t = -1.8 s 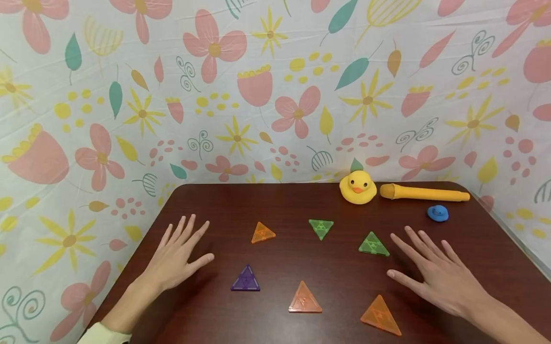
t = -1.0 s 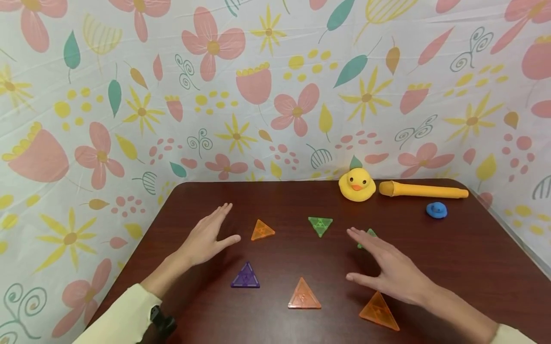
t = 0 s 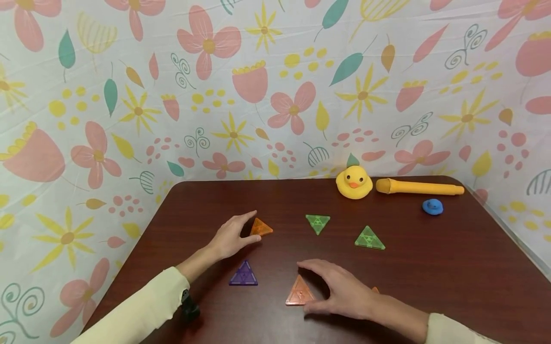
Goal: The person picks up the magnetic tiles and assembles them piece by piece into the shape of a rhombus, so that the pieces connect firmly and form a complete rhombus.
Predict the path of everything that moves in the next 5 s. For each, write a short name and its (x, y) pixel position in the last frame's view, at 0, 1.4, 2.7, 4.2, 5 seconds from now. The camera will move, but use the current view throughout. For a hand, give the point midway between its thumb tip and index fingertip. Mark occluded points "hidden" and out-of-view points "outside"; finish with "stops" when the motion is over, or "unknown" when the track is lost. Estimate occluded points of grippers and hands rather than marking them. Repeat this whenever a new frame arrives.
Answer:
orange triangular magnetic tile: (300, 293) (300, 293) (304, 277) (300, 264) (298, 258)
right hand: (308, 284) (305, 288) (310, 272) (313, 261) (315, 254)

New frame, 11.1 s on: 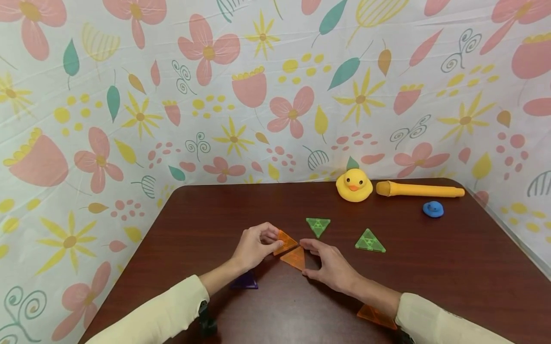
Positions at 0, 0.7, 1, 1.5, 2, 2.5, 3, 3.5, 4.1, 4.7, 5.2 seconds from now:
left hand: (291, 240) (295, 243) (296, 243) (296, 244) (298, 245) (296, 246) (288, 244) (272, 243) (258, 252) (256, 266) (256, 272)

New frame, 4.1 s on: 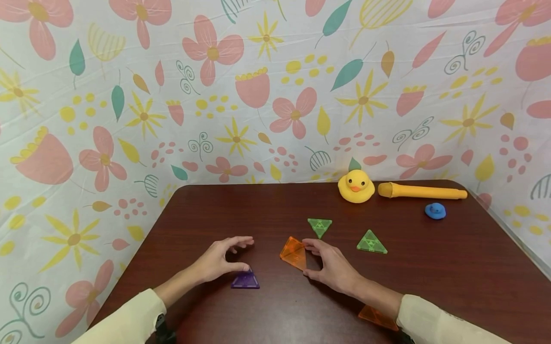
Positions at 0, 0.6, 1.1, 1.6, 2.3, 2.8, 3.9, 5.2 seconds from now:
purple triangular magnetic tile: (245, 279) (245, 279) (245, 279) (247, 277) (247, 276) (248, 276) (249, 275) (266, 259)
left hand: (260, 252) (257, 265) (257, 272) (258, 273) (258, 271) (259, 271) (255, 271) (270, 258)

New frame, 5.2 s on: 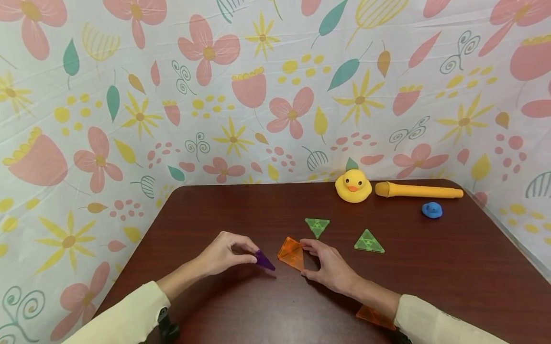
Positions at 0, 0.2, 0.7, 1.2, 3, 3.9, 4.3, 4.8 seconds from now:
purple triangular magnetic tile: (263, 260) (273, 259) (291, 259) stops
left hand: (267, 259) (276, 257) (295, 256) stops

